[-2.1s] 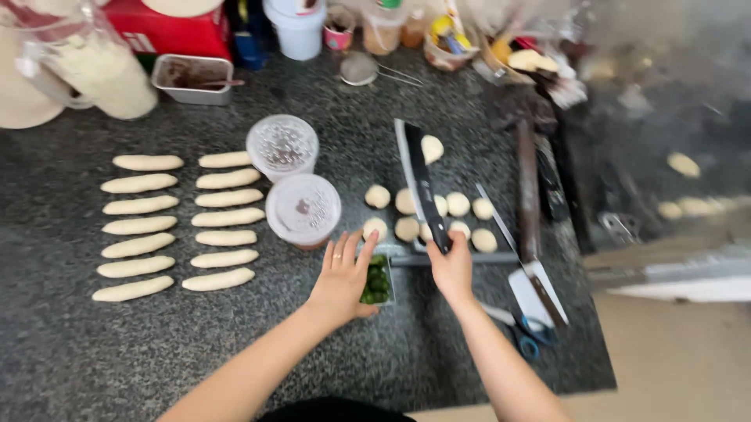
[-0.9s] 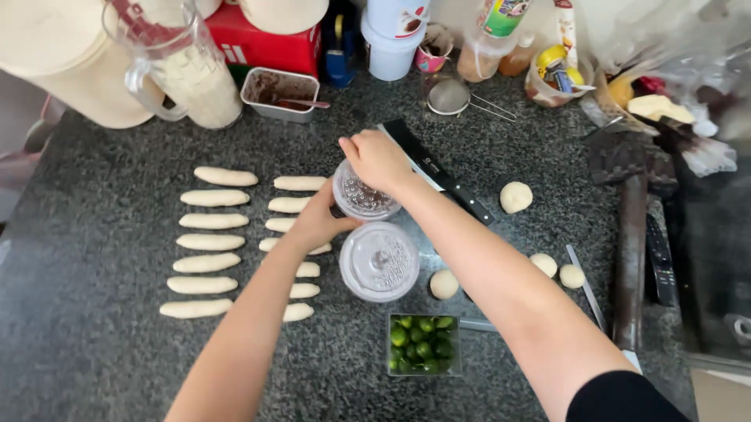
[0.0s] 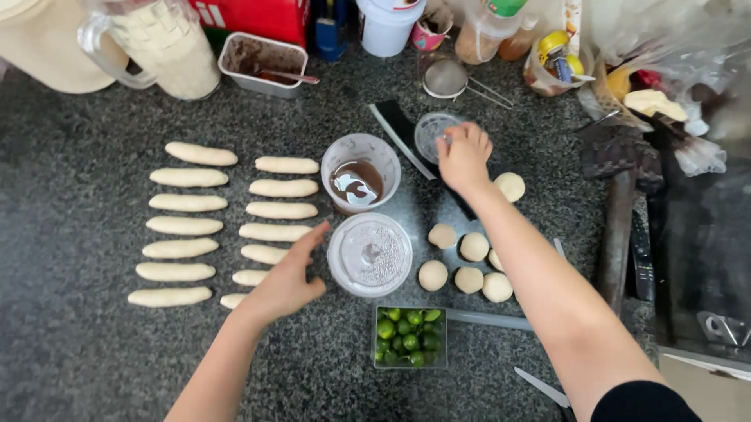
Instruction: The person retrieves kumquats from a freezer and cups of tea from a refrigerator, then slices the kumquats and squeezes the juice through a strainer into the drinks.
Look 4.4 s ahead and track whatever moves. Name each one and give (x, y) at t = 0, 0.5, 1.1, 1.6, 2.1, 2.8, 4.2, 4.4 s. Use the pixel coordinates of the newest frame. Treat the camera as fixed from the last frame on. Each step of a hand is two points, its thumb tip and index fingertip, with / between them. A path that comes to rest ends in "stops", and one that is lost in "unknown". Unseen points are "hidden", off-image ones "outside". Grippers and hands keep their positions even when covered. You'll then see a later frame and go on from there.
large black kitchen knife: (415, 149) (415, 149) (415, 149) (415, 149) (415, 149) (415, 149) (445, 179) (423, 159)
clear plastic cup lid: (370, 253) (364, 259) (411, 228) (437, 126) (444, 130) stops
small metal mesh strainer: (445, 79) (445, 79) (445, 79) (445, 79) (452, 71) (431, 330) (351, 313) (346, 313)
left hand: (321, 281)/(323, 221) (379, 306)/(346, 229) (376, 299)/(352, 228) (366, 298)/(334, 223) (311, 302)/(286, 256) (380, 394)/(389, 377) (344, 373)/(340, 349) (343, 385)/(342, 359)
right hand: (442, 137)/(448, 131) (369, 203)/(377, 221) (422, 167)/(423, 191) (445, 126)/(450, 132) (477, 97)/(484, 93) (408, 375)/(405, 358) (492, 218)/(494, 208) (452, 189)/(463, 173)

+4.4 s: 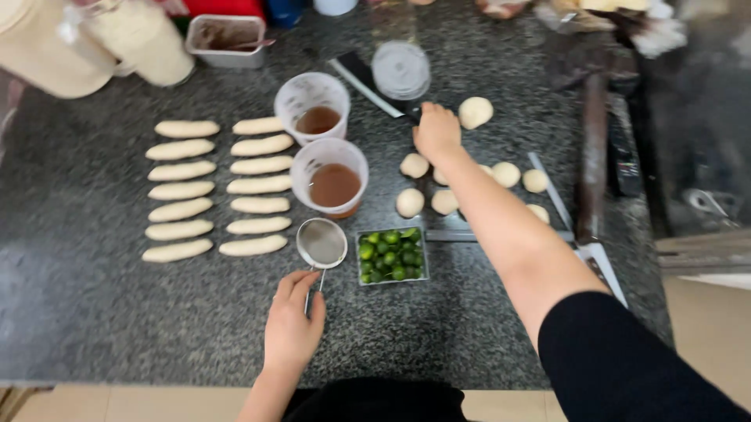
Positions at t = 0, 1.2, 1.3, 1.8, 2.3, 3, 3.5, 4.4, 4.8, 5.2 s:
large black kitchen knife: (378, 96) (427, 401) (415, 394) (397, 401) (408, 395) (401, 377) (394, 358) (401, 372) (412, 385) (450, 389)
small green kumquat: hidden (359, 266) (359, 297) (368, 331) (370, 332) (367, 336) (369, 335) (373, 334) (358, 329) (347, 305)
left hand: (318, 296)/(315, 274) (359, 286)/(358, 262) (359, 312)/(361, 287) (369, 343)/(366, 320) (375, 338)/(371, 327) (376, 339)/(373, 329) (377, 339)/(374, 330) (377, 338)/(375, 327) (361, 336)/(357, 315) (343, 314)/(338, 296)
right hand: (415, 124)/(423, 106) outside outside/(407, 420) outside/(418, 413) outside/(424, 411) outside/(418, 395) (413, 416)/(409, 382) (417, 420)/(413, 382) outside/(428, 402) outside/(457, 392)

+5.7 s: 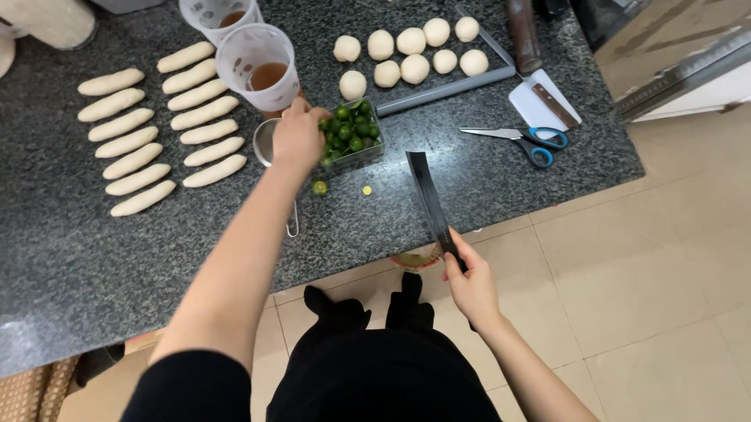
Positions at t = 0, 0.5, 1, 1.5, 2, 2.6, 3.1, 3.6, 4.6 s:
large black kitchen knife: (434, 212) (394, 231) (393, 220) (391, 232) (377, 216) (385, 226) (386, 217) (387, 221) (401, 221)
small green kumquat: (324, 123) (315, 126) (350, 201) (352, 203) (351, 204) (352, 200) (339, 215) (311, 198) hidden
left hand: (317, 132)/(327, 119) (318, 137)/(310, 119) (352, 205)/(349, 199) (354, 205)/(347, 202) (351, 202)/(347, 201) (354, 203)/(346, 200) (343, 222)/(335, 206) (314, 204)/(301, 189) (346, 191)/(341, 171)
right hand: (444, 256)/(445, 225) (426, 269)/(414, 241) (425, 259)/(414, 231) (423, 276)/(408, 242) (405, 260)/(392, 227) (411, 268)/(399, 235) (413, 257)/(402, 228) (418, 261)/(408, 233) (428, 261)/(420, 234)

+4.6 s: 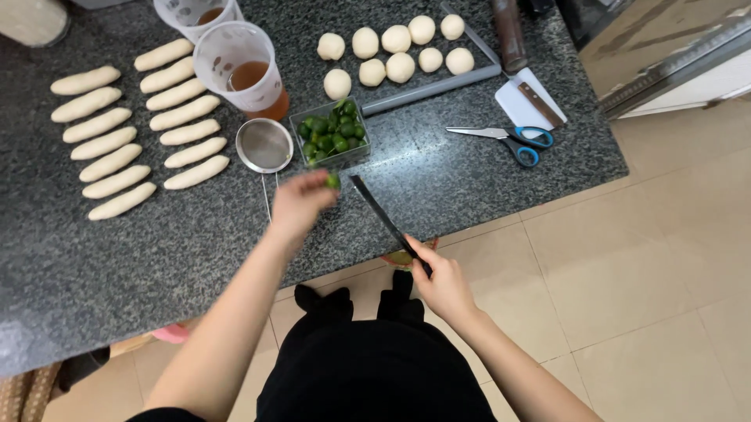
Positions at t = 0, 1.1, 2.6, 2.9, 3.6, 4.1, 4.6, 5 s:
large black kitchen knife: (387, 223) (373, 232) (373, 228) (377, 220) (368, 224) (376, 226) stops
small green kumquat: (333, 181) (337, 208) (339, 209) (290, 186) (291, 180) stops
small green kumquat: hidden hidden hidden hidden hidden (309, 147) (341, 199) (343, 196)
left hand: (332, 192)/(327, 172) (341, 212)/(338, 211) (344, 217)/(335, 202) (294, 198)/(287, 179) (285, 181)/(291, 167) (310, 158)/(305, 141) (343, 203)/(334, 192) (342, 198)/(335, 191)
right hand: (415, 263)/(407, 235) (410, 278)/(395, 247) (404, 263)/(390, 235) (408, 263)/(398, 233) (398, 267)/(389, 238) (406, 269)/(397, 240) stops

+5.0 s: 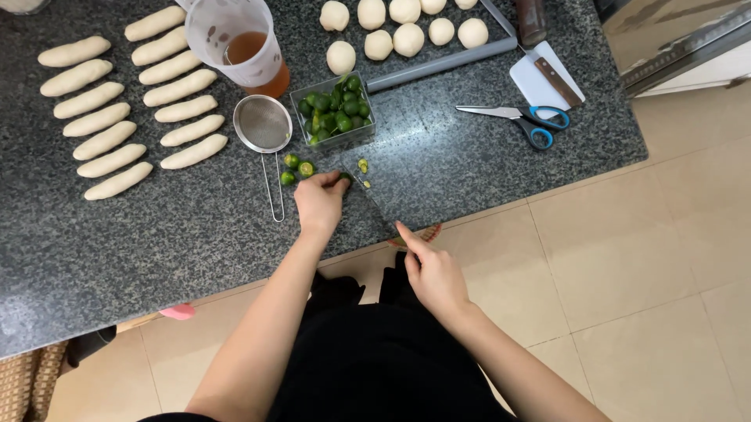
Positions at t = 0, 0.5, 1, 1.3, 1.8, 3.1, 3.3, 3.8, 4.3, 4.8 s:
large black kitchen knife: (380, 211) (374, 203) (369, 195) (376, 209) (394, 199) (479, 197) (482, 261) (386, 225) (379, 227) (379, 223)
small green kumquat: (345, 178) (343, 177) (344, 177) (346, 176) (342, 176) (338, 162) stops
small green kumquat: hidden hidden hidden hidden hidden (302, 98) (317, 152) (344, 195) stops
left hand: (344, 181)/(336, 173) (345, 179)/(341, 173) (346, 178)/(340, 172) (346, 179)/(339, 172) (345, 185)/(340, 170) (300, 111)/(302, 90) (316, 165)/(315, 141) (347, 199)/(339, 189) stops
right hand: (409, 255)/(398, 223) (405, 250)/(392, 218) (398, 243)/(386, 210) (405, 254)/(392, 221) (418, 243)/(411, 213) (487, 244)/(493, 230) (485, 296)/(489, 284) (415, 262)/(405, 234) (417, 274)/(403, 242) (410, 266)/(397, 235)

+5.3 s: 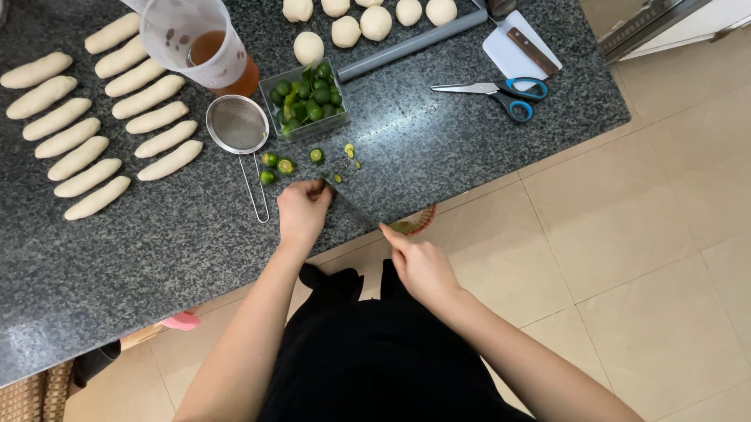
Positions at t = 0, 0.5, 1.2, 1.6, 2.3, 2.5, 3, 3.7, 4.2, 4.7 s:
large black kitchen knife: (359, 211) (376, 191) (381, 200) (379, 203) (380, 202) (381, 205) (375, 199) (379, 200) (390, 191) (418, 132)
small green kumquat: (324, 185) (317, 177) (314, 170) stops
small green kumquat: hidden hidden hidden (283, 85) (343, 173) (344, 172) (343, 176) (343, 174) (340, 177) (259, 185)
left hand: (329, 189)/(321, 183) (323, 185)/(314, 173) (275, 102)/(277, 92) (279, 98)/(284, 83) (346, 181)/(339, 172) (346, 183)/(340, 175) (343, 184)/(337, 185) (346, 182)/(340, 178) (342, 184)/(335, 172) (248, 196)/(253, 178)
right hand: (399, 253)/(384, 225) (409, 232)/(397, 206) (411, 242)/(402, 216) (411, 247)/(401, 220) (416, 245)/(405, 218) (417, 249)/(405, 220) (408, 240)/(394, 213) (408, 239)/(395, 212) (419, 233)/(409, 206) (429, 162)/(422, 143)

